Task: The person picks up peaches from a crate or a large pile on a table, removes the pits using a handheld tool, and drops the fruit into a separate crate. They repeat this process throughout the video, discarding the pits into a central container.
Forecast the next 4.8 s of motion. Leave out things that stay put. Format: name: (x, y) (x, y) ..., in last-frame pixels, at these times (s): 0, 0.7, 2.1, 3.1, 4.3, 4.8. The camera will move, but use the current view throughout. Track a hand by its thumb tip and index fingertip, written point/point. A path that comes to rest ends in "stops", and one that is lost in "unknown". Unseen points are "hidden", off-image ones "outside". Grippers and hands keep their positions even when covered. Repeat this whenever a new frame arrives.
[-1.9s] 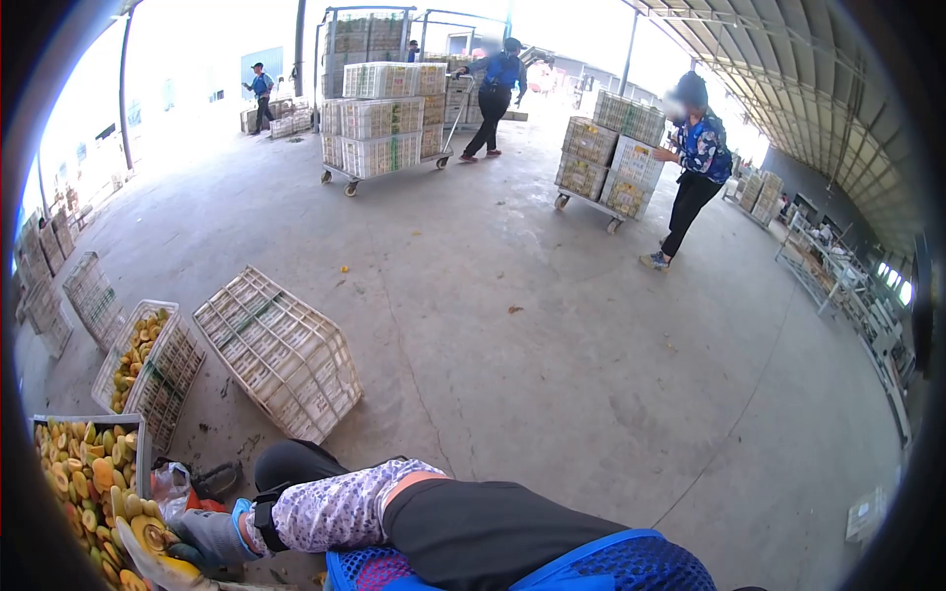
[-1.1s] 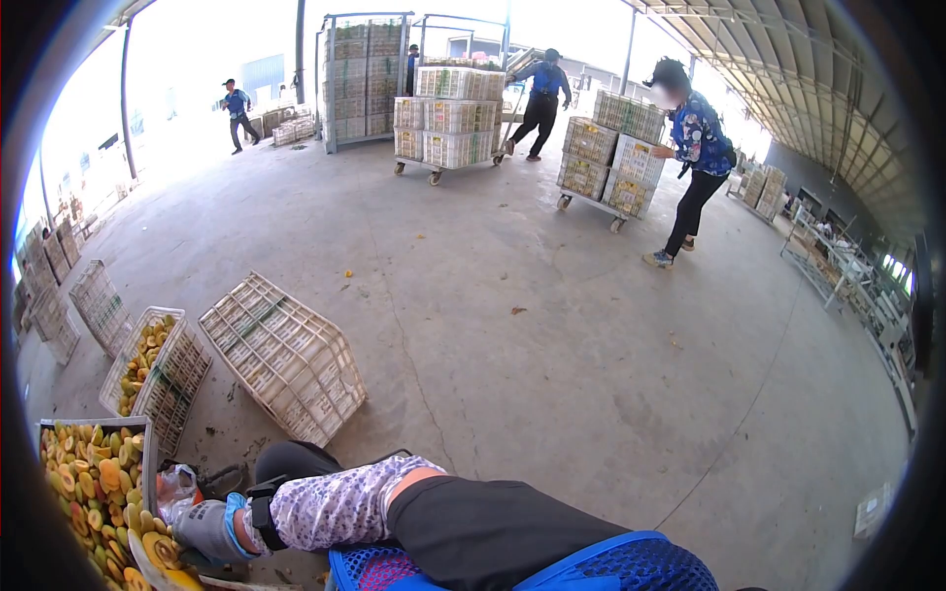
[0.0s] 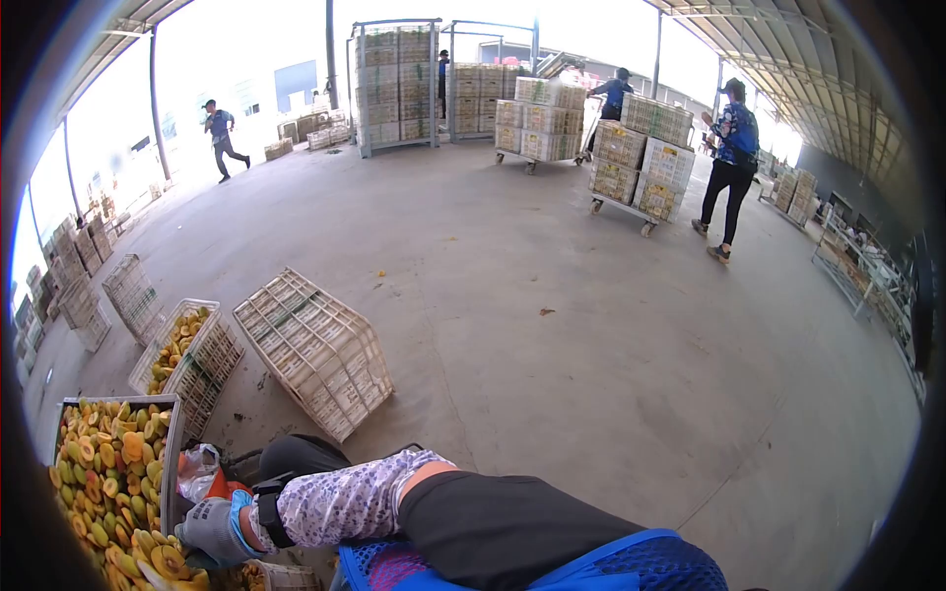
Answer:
metal loop pitting tool: hidden outside outside (167, 561) (132, 483) (132, 510)
yellow peach half: (168, 561) outside outside hidden hidden hidden
right hand: (203, 563)/(199, 545) outside outside (171, 570)/(176, 571) (135, 496)/(145, 510) (137, 523)/(149, 531)

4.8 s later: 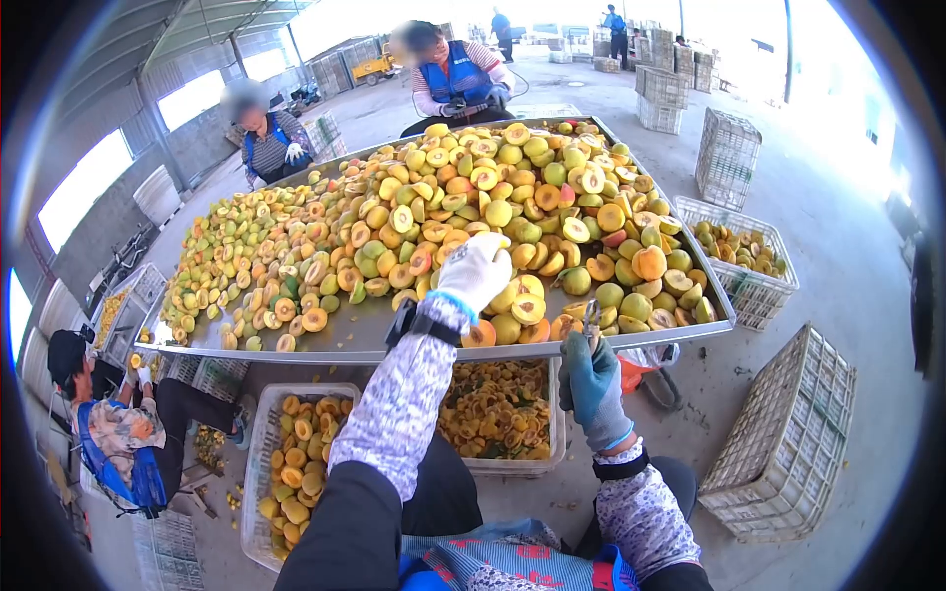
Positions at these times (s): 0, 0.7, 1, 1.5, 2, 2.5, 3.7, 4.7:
metal loop pitting tool: (590, 322) (550, 340) (586, 329) (534, 329) (519, 341) (523, 346) (517, 352) hidden
yellow peach half: hidden hidden (481, 246) (477, 278) (513, 329) (514, 335) (510, 341) (666, 404)
left hand: (503, 255)/(503, 247) (499, 269)/(492, 253) (489, 273)/(485, 248) (474, 281)/(465, 249) (480, 301)/(515, 289) (500, 310)/(527, 302) (493, 321)/(501, 306) (682, 360)/(687, 371)
right hand: (575, 335)/(570, 354) (541, 359)/(540, 363) (571, 339)/(563, 347) (526, 350)/(524, 349) (513, 359)/(518, 361) (521, 362)/(528, 356) (512, 362)/(497, 371) (621, 411)/(599, 419)

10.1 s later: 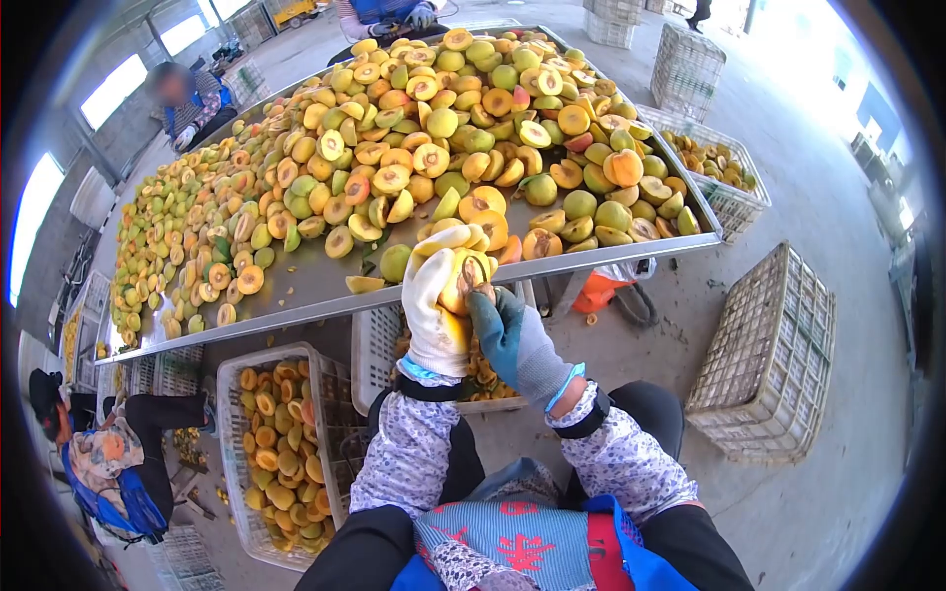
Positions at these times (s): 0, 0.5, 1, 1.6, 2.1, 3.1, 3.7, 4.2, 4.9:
metal loop pitting tool: (477, 281) (469, 298) (477, 304) (462, 314) (465, 321) (465, 335) (487, 282) (478, 297) (489, 308)
orange peach half: (466, 278) (459, 285) (470, 292) (459, 307) (468, 310) hidden hidden hidden hidden
yellow peach half: (364, 284) (364, 284) (364, 284) (364, 284) (364, 284) (371, 258) (476, 273) (467, 281) (487, 292)
left hand: (427, 252)/(459, 233) (420, 247)/(452, 244) (443, 242)/(485, 249) (450, 257)/(490, 271) (466, 256)/(492, 287) (398, 260)/(377, 254) (426, 236)/(477, 232) (422, 248)/(468, 240) (449, 258)/(500, 260)
right hand: (472, 300)/(470, 306) (461, 313)/(450, 325) (477, 310)/(469, 341) (467, 319)/(474, 372) (464, 323)/(473, 373) (461, 349)/(472, 344) (482, 305)/(482, 299) (471, 318)/(475, 317) (476, 327)/(466, 327)

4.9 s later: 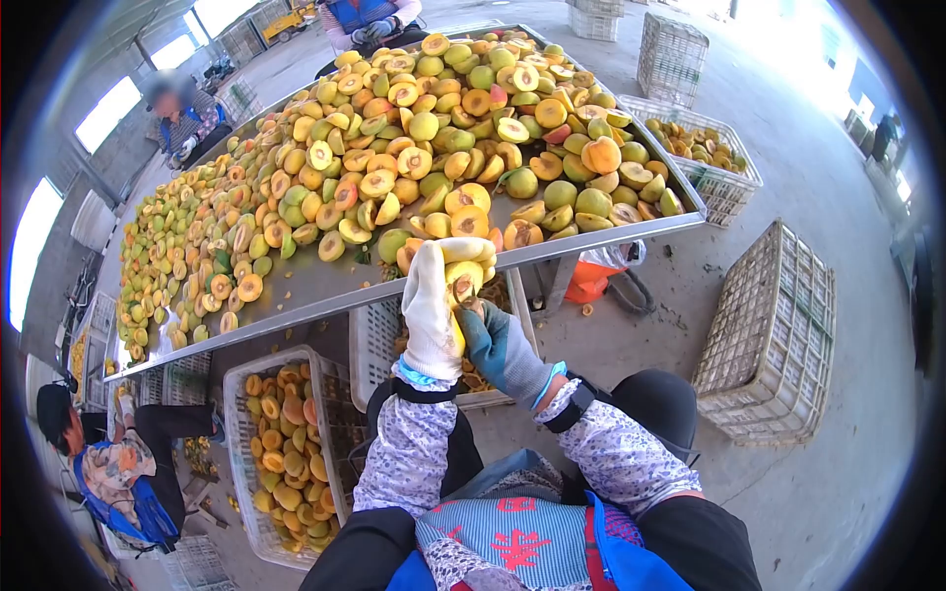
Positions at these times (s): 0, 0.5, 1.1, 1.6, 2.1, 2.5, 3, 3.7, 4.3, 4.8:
metal loop pitting tool: (469, 297) (448, 298) (433, 301) (460, 319) (461, 320) (455, 283) (460, 275) (458, 299) (462, 290) (466, 292)
yellow peach half: (463, 281) (449, 284) (429, 280) (289, 343) hidden hidden hidden hidden hidden hidden
green-skinned peach half: (393, 245) (393, 245) (393, 245) (393, 245) (397, 238) (382, 237) (445, 260) (447, 280) stops
left hand: (420, 249)/(471, 248) (416, 240)/(455, 223) (408, 238)/(434, 217) (269, 317)/(278, 303) (399, 261)/(406, 218) (356, 224)/(384, 204) (408, 239)/(449, 218) (414, 250)/(454, 242) (411, 249)/(459, 241) (420, 245)/(453, 224)
right hand: (456, 316)/(449, 317) (450, 309)/(451, 355) (439, 315)/(447, 362) (456, 330)/(470, 330) (458, 331)/(470, 330) (449, 304)/(455, 303) (458, 293)/(459, 288) (446, 317)/(441, 310) (457, 308)/(460, 309) (456, 309)/(447, 320)

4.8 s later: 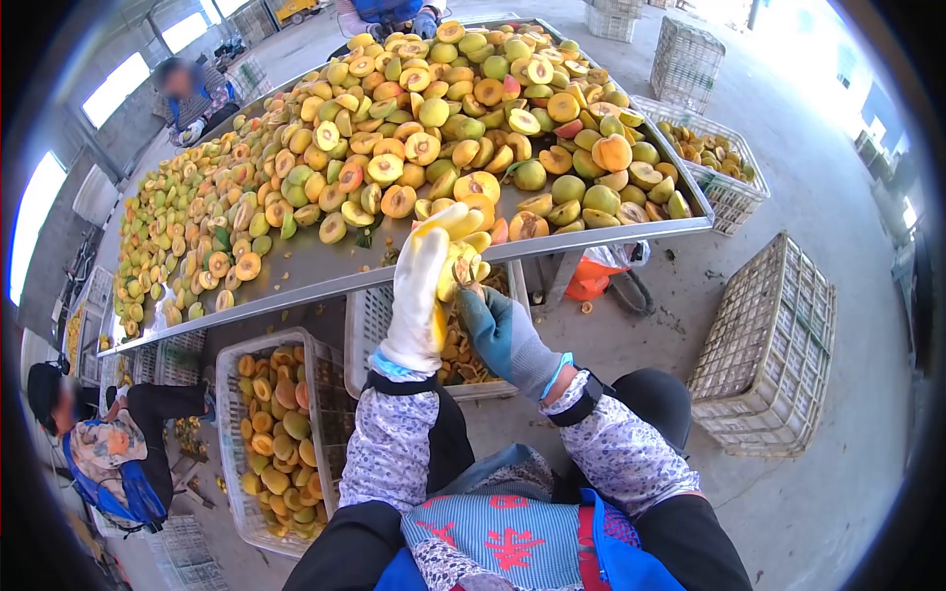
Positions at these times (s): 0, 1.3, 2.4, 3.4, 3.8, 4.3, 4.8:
metal loop pitting tool: (469, 281) (438, 292) (451, 313) (457, 267) (447, 283) (439, 297) (461, 308)
green-skinned peach half: (458, 267) (438, 280) (322, 254) hidden hidden hidden hidden
orange peach half with leaf: hidden hidden hidden (443, 259) (434, 268) (434, 284) (336, 303)
left hand: (425, 230)/(460, 211) (422, 234)/(460, 256) (352, 239)/(328, 229) (400, 228)/(454, 222) (388, 235)/(439, 227) (417, 228)/(462, 256) (304, 264)/(338, 269)
right hand: (457, 298)/(447, 309) (440, 295)/(449, 353) (444, 322)/(459, 322) (453, 283)/(454, 281) (440, 301)/(443, 306) (441, 307)/(451, 354) (460, 320)/(473, 320)

